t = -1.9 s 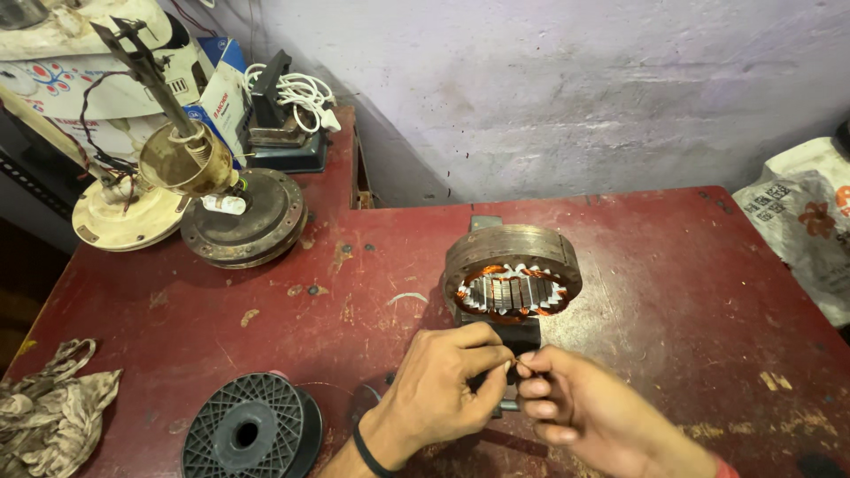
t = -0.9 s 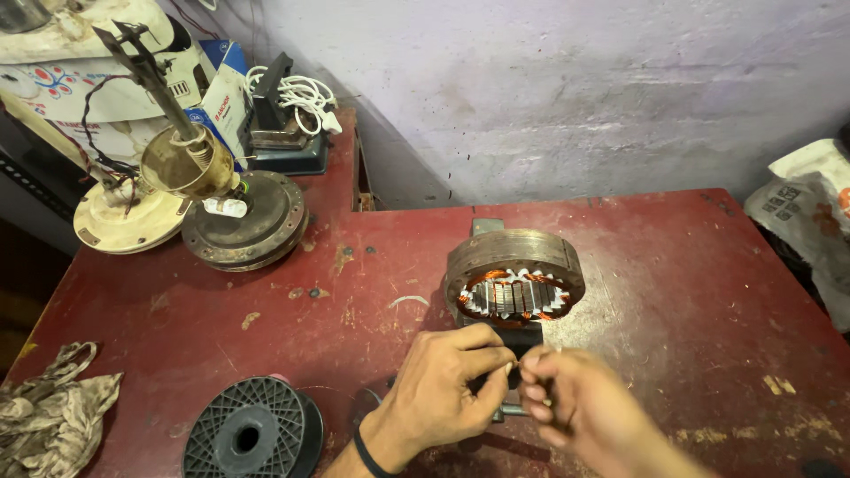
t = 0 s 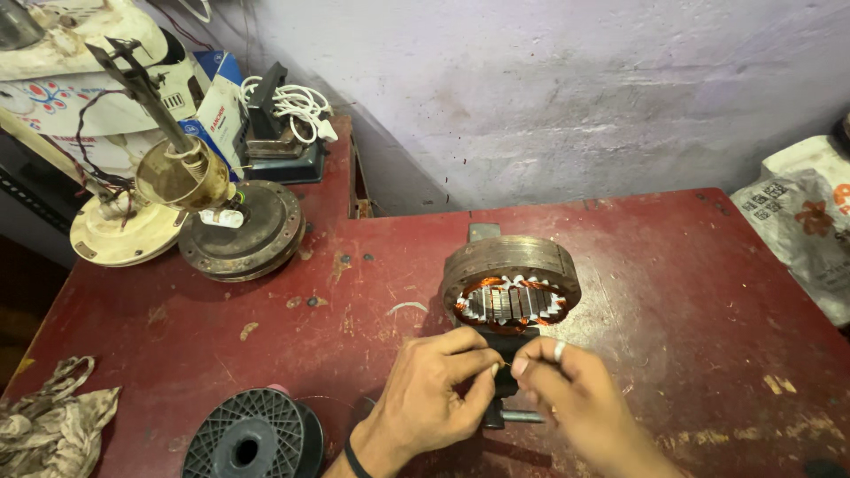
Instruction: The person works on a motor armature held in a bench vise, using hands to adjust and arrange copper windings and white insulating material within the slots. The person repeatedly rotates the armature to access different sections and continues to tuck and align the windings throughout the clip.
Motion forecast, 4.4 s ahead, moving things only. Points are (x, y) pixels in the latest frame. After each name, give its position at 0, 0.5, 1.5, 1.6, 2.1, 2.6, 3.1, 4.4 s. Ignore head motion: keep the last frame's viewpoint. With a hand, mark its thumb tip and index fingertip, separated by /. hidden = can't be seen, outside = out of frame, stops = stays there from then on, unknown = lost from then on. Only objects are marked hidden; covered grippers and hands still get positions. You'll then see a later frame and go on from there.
thin copper wire strand: (507, 364) (503, 366) (499, 355) (495, 351) (502, 356) (487, 362) (491, 362) (503, 350)
left hand: (491, 370)/(498, 363) (488, 374)/(497, 366) (485, 363)/(492, 356) (481, 357)/(490, 351) (488, 364)/(489, 347) (462, 345)/(466, 319) (471, 369)/(465, 357) (496, 356)/(498, 359)
right hand: (520, 367)/(515, 366) (517, 368)/(512, 374) (511, 353)/(504, 363) (517, 352)/(502, 362) (517, 357)/(510, 369) (500, 391)/(506, 377) (518, 364)/(509, 359) (517, 354)/(515, 344)

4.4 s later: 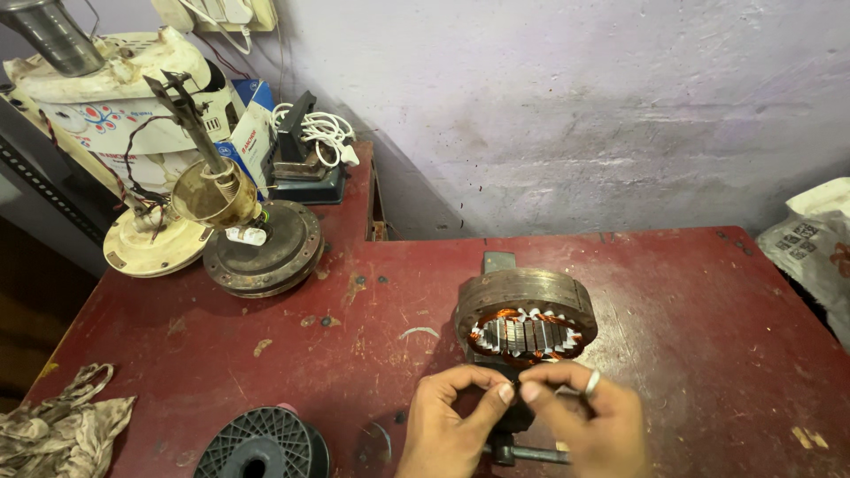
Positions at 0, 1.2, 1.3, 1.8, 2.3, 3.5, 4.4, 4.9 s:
thin copper wire strand: (517, 384) (520, 389) (520, 389) (519, 392) (516, 383) (516, 377) (502, 380) (498, 383)
left hand: (509, 390)/(511, 392) (515, 392)/(511, 388) (518, 394)/(513, 389) (516, 390)/(508, 391) (508, 385)/(508, 375) (499, 379)/(502, 377) (492, 379)/(495, 373) (490, 378)/(490, 379)
right hand: (530, 388)/(529, 377) (530, 387)/(532, 392) (524, 385)/(528, 392) (522, 398)/(522, 388) (524, 392)/(529, 382) (541, 382)/(525, 381) (499, 402)/(511, 374) (499, 394)/(506, 374)

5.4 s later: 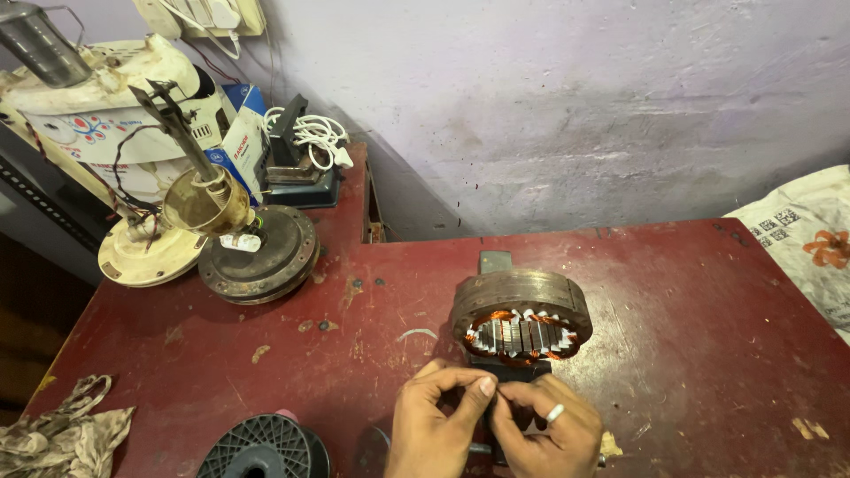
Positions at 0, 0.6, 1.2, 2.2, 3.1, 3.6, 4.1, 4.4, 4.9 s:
thin copper wire strand: (497, 385) (491, 382) (504, 389) (502, 384) (491, 364) (487, 349) (493, 346) (494, 349) (498, 360)
left hand: (486, 385)/(489, 380) (485, 379)/(491, 374) (500, 388)/(493, 384) (496, 373)/(499, 381) (471, 373)/(463, 369) (483, 356)/(503, 373) (492, 354)/(516, 362) (494, 357)/(519, 363) (499, 364)/(520, 361)
right hand: (499, 396)/(501, 389) (489, 402)/(485, 382) (500, 401)/(504, 386) (505, 404)/(507, 386) (509, 364)/(519, 347) (545, 394)/(561, 370) (588, 348)/(564, 296) (556, 284)/(547, 298) (543, 322)/(523, 313)

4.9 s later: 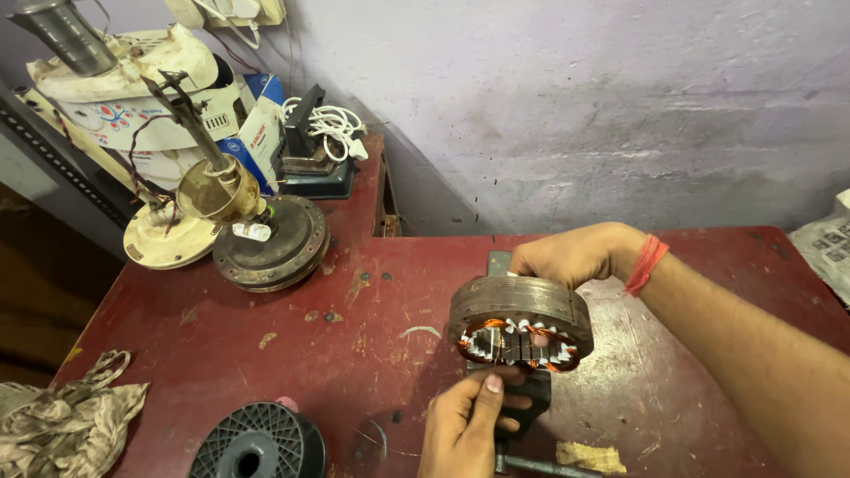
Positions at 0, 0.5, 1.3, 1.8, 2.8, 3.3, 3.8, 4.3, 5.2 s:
thin copper wire strand: (495, 368) (500, 378) (496, 376) (499, 380) (464, 390) (457, 393) (473, 399) (465, 399) (462, 406)
left hand: (495, 373)/(519, 370) (499, 385)/(513, 389) (491, 386)/(516, 392) (501, 397)/(510, 400) (449, 400)/(451, 425) (444, 406)/(448, 425) (473, 423)/(474, 429) (461, 424)/(464, 422) (447, 438)/(451, 441)
right hand: (547, 331)/(527, 319) (509, 312)/(506, 314) (498, 279)/(493, 294) (494, 268)/(490, 288) (502, 297)/(495, 307) (493, 293)/(501, 310) (484, 300)/(501, 314) (495, 296)/(490, 303) (583, 273)/(579, 255)

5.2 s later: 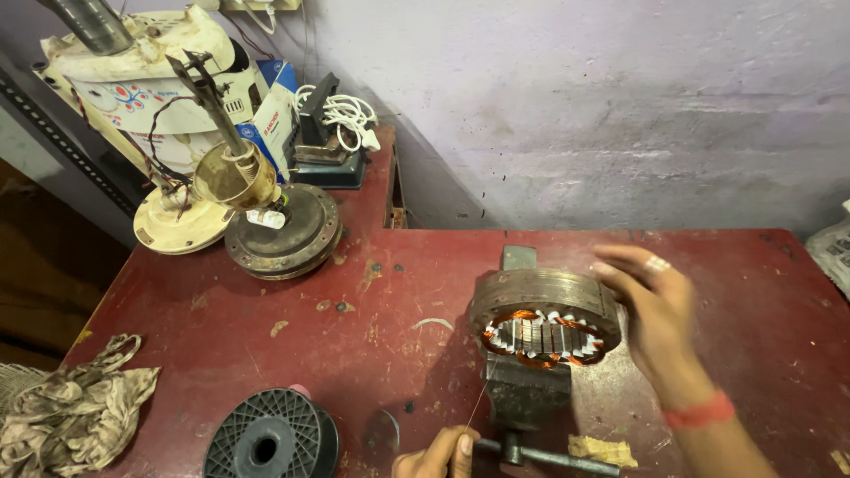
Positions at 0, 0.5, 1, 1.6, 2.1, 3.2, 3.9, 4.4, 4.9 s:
thin copper wire strand: (478, 401) (481, 402) (482, 408) (502, 366) (496, 368) (498, 365) (511, 368) (508, 347) (510, 359)
left hand: (464, 432)/(467, 436) (467, 435)/(473, 435) (478, 457)/(476, 452) (511, 354)/(518, 297) (495, 360)/(501, 297) (515, 298)/(504, 288) (523, 294)/(524, 292) (524, 291)/(521, 293) (531, 296)/(530, 285)
right hand: (604, 271)/(600, 252) (564, 395)/(611, 294) (539, 376)/(546, 312) (539, 371)/(552, 315) (536, 362)/(562, 320) (534, 363)/(555, 322) (573, 383)/(600, 373) (508, 353)/(511, 343) (513, 374)/(511, 375)

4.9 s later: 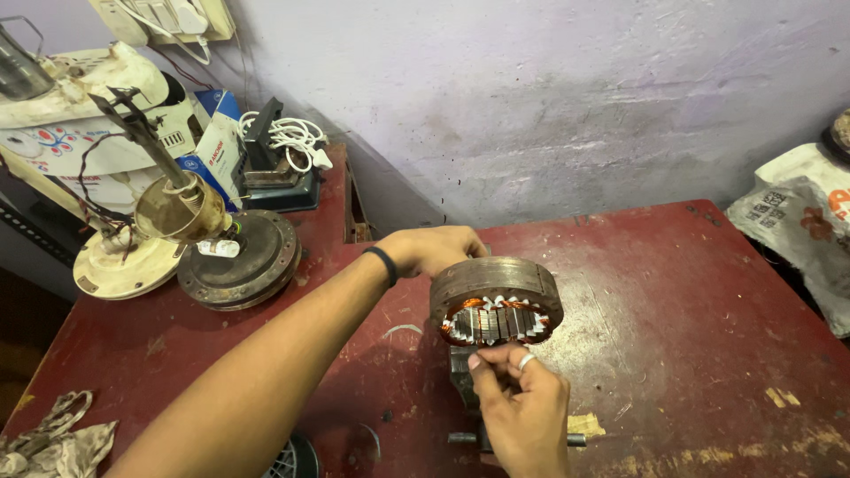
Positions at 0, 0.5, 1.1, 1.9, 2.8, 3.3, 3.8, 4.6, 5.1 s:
thin copper wire strand: (474, 348) (476, 359) (462, 370) (466, 393) (477, 353) (478, 357) (492, 353) (455, 364) (452, 365)
left hand: (486, 285)/(486, 277) (456, 291)/(467, 299) (455, 361)/(472, 289) (484, 355)/(475, 293) (484, 344)/(470, 301) (477, 358)/(458, 294) (497, 344)/(469, 277) (452, 351)/(457, 290) (455, 359)/(460, 287)
right hand: (477, 361)/(476, 362) (475, 372)/(476, 377) (460, 377)/(463, 380) (465, 423)/(464, 415) (505, 350)/(508, 305) (503, 352)/(498, 320) (504, 353)/(501, 306) (489, 358)/(495, 310) (540, 361)/(570, 320)

